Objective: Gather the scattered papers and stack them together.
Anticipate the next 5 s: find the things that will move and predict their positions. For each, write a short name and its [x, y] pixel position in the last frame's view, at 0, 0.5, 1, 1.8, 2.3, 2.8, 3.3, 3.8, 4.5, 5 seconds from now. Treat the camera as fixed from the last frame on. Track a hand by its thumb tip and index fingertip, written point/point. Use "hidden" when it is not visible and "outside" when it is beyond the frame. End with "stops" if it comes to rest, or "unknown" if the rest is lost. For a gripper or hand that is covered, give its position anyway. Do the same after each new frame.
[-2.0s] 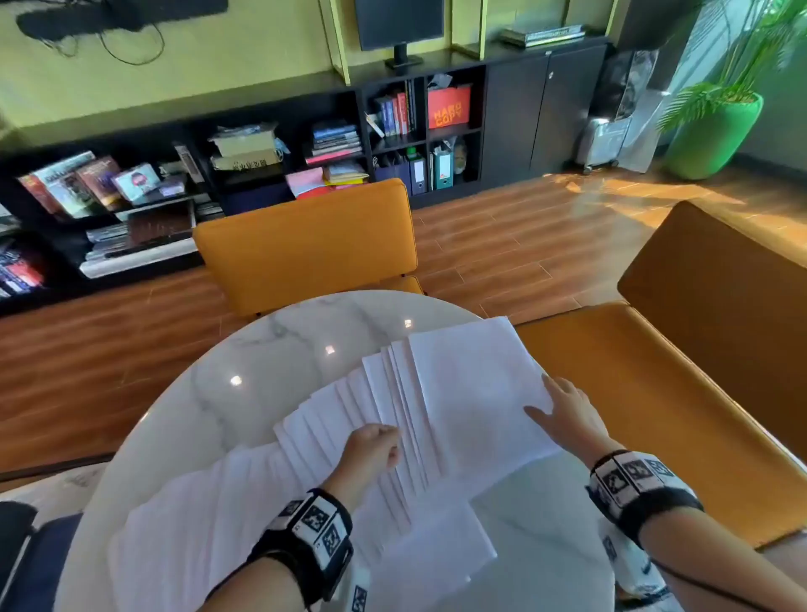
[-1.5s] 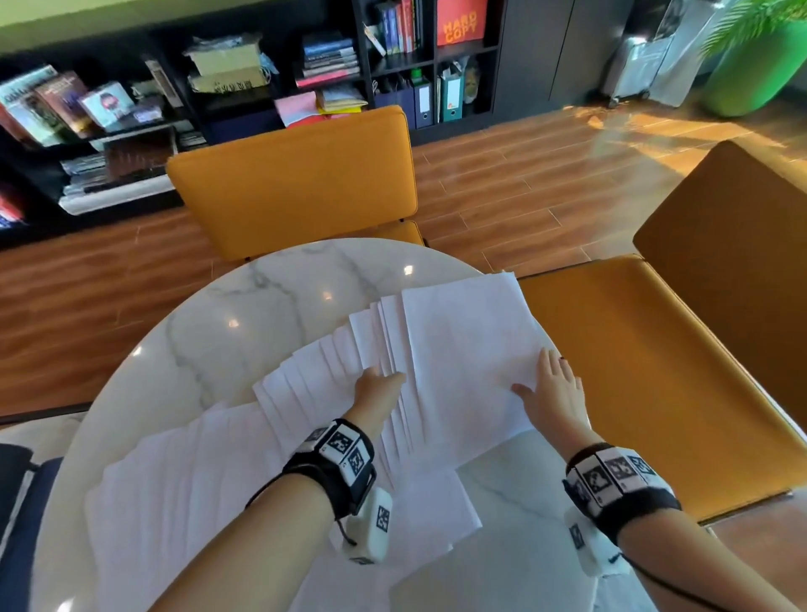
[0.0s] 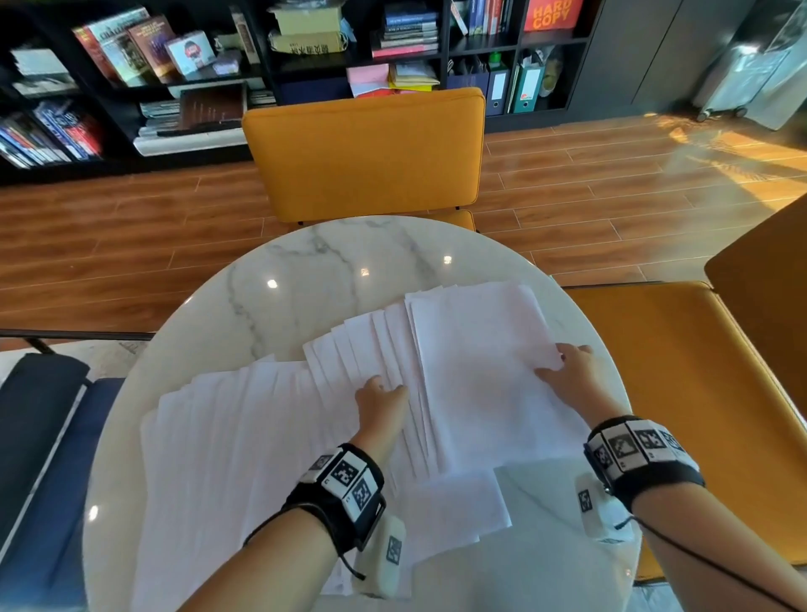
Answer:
stack of white papers: [473, 379] [456, 392] [464, 392] [430, 402] [413, 423] [411, 427] [437, 443] [406, 475] [379, 491] [380, 474]
left hand: [399, 394]/[390, 395] [397, 387]/[397, 373] [403, 388]/[406, 359] [343, 436]/[346, 442] [352, 422]/[334, 415] [352, 420]/[351, 393] [370, 415]/[361, 400] [313, 460]/[298, 449] [312, 460]/[308, 431] [316, 447]/[315, 416]
right hand: [537, 368]/[557, 348] [505, 393]/[526, 362] [514, 390]/[535, 368] [489, 375]/[509, 350] [463, 403]/[479, 369] [456, 419]/[477, 379] [497, 417]/[506, 400] [476, 443]/[489, 428] [434, 487]/[455, 438] [429, 452]/[456, 427]

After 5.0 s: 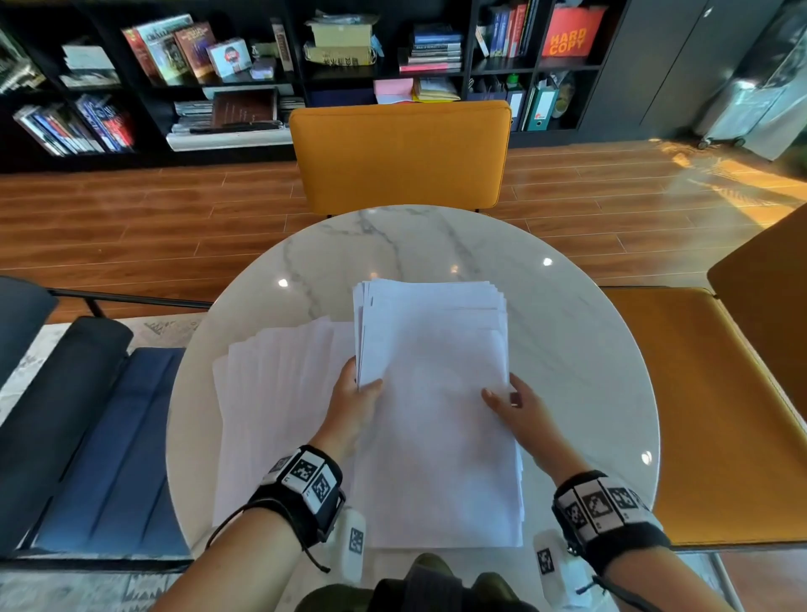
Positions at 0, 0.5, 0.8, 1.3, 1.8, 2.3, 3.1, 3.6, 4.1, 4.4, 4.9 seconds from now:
stack of white papers: [435, 410] [408, 445] [405, 443] [374, 437] [376, 438] [387, 415] [379, 449] [377, 446] [375, 445] [372, 446] [365, 443]
left hand: [382, 382]/[381, 357] [308, 408]/[308, 394] [299, 410]/[293, 400] [309, 384]/[307, 384] [323, 400]/[323, 379] [339, 377]/[333, 359] [268, 421]/[264, 420] [267, 420]/[253, 413] [258, 414]/[250, 402] [257, 415]/[264, 413] [255, 396]/[261, 390]
right hand: [479, 391]/[497, 379] [462, 418]/[480, 408] [461, 421]/[484, 404] [427, 418]/[435, 395] [422, 420]/[438, 385] [425, 406]/[448, 383] [433, 423]/[454, 402] [443, 418]/[455, 385] [442, 416]/[455, 387] [443, 416]/[455, 387] [432, 412]/[448, 383]

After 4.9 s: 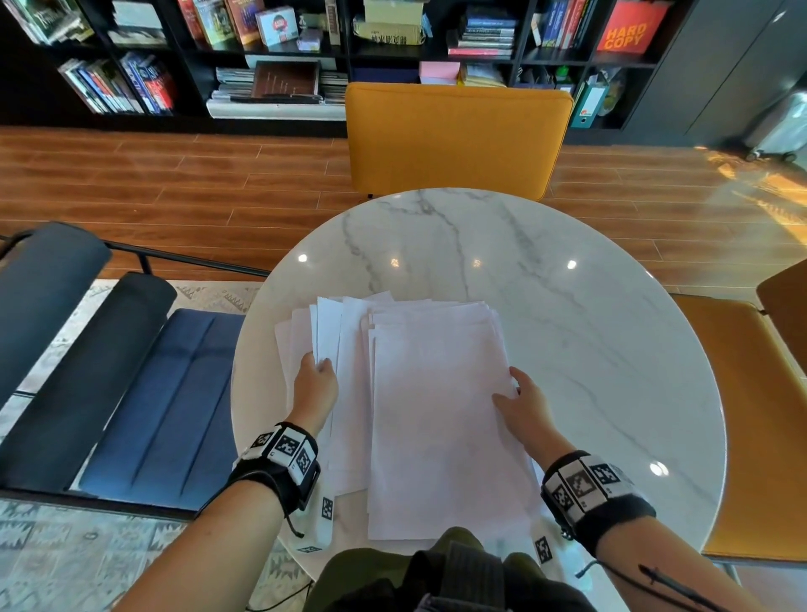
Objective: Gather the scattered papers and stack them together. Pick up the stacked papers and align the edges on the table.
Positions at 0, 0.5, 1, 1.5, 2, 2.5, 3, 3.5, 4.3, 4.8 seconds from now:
stack of white papers: [429, 419] [400, 421] [423, 386] [415, 426] [398, 422] [402, 415] [411, 412] [418, 397] [557, 274] [548, 345]
left hand: [324, 362]/[327, 357] [356, 344]/[330, 347] [380, 340]/[370, 316] [347, 368]/[335, 353] [300, 391]/[297, 390] [334, 385]/[347, 383] [361, 382]/[359, 355] [367, 372]/[366, 339] [485, 276]/[458, 246] [476, 286]/[442, 264]
right hand: [497, 396]/[511, 369] [451, 402]/[454, 385] [463, 380]/[474, 369] [461, 401]/[470, 391] [448, 405]/[468, 394] [457, 399]/[467, 390] [475, 396]/[472, 389] [467, 382]/[491, 351] [615, 294]/[629, 267] [614, 310]/[630, 281]

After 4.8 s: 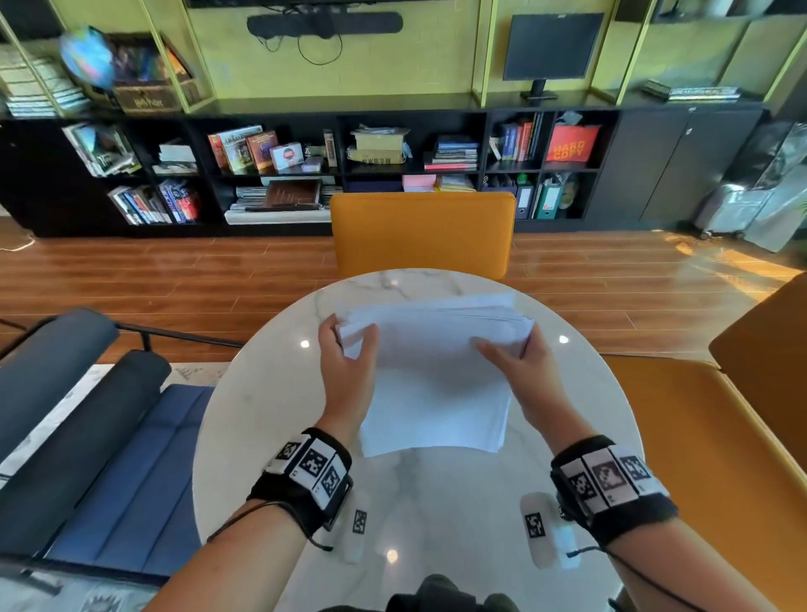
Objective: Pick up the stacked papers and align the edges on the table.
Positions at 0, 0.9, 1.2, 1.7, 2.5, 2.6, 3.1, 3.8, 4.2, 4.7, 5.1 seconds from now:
stack of white papers: [434, 372] [431, 371] [434, 358] [434, 362] [430, 370] [419, 363] [425, 375] [425, 361] [427, 365] [420, 337] [421, 345]
left hand: [371, 327]/[350, 313] [375, 321]/[359, 311] [369, 309]/[357, 303] [366, 304]/[354, 302] [372, 339]/[372, 329] [381, 323]/[382, 313] [361, 331]/[323, 306] [354, 349]/[348, 338] [353, 367]/[358, 356] [387, 294]/[396, 294] [369, 305]/[345, 288]
right hand: [479, 342]/[495, 321] [471, 345]/[483, 325] [483, 330]/[494, 307] [481, 337]/[486, 320] [490, 351]/[521, 318] [486, 337]/[523, 291] [473, 340]/[472, 335] [480, 369]/[481, 365] [477, 388]/[478, 388] [455, 320]/[455, 308] [467, 327]/[463, 320]

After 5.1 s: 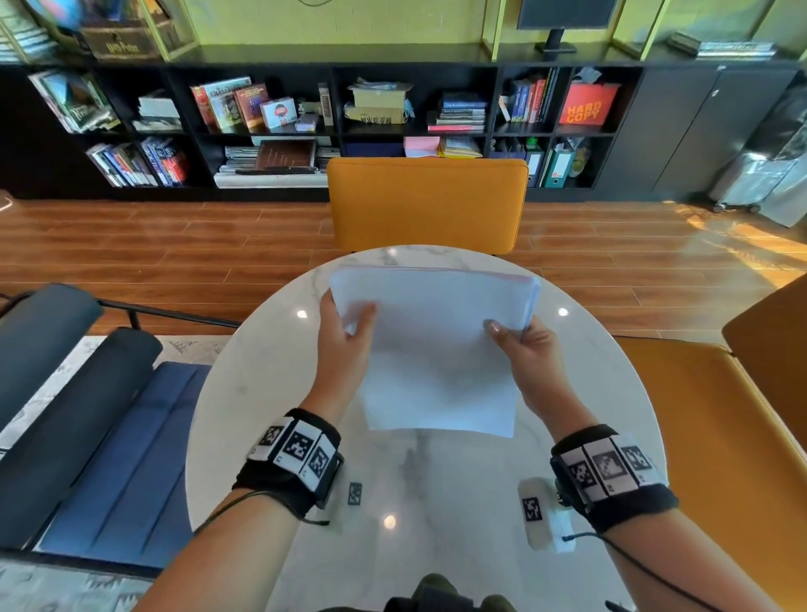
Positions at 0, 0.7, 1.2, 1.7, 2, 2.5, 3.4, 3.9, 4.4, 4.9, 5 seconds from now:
stack of white papers: [436, 347] [440, 348] [440, 355] [441, 352] [440, 353] [427, 351] [438, 368] [441, 367] [439, 363] [439, 366] [444, 368]
left hand: [378, 300]/[350, 279] [361, 315]/[361, 306] [363, 319]/[360, 306] [365, 336]/[367, 329] [369, 344]/[366, 341] [391, 305]/[397, 298] [354, 336]/[340, 322] [356, 340]/[353, 312] [353, 341]/[353, 317] [360, 331]/[341, 312] [371, 319]/[357, 294]
right hand: [490, 326]/[485, 318] [493, 319]/[496, 305] [491, 328]/[491, 313] [490, 343]/[492, 327] [488, 351]/[489, 335] [478, 325]/[507, 260] [501, 364]/[501, 350] [505, 353]/[511, 336] [500, 358]/[502, 343] [501, 359]/[520, 342] [505, 349]/[558, 325]

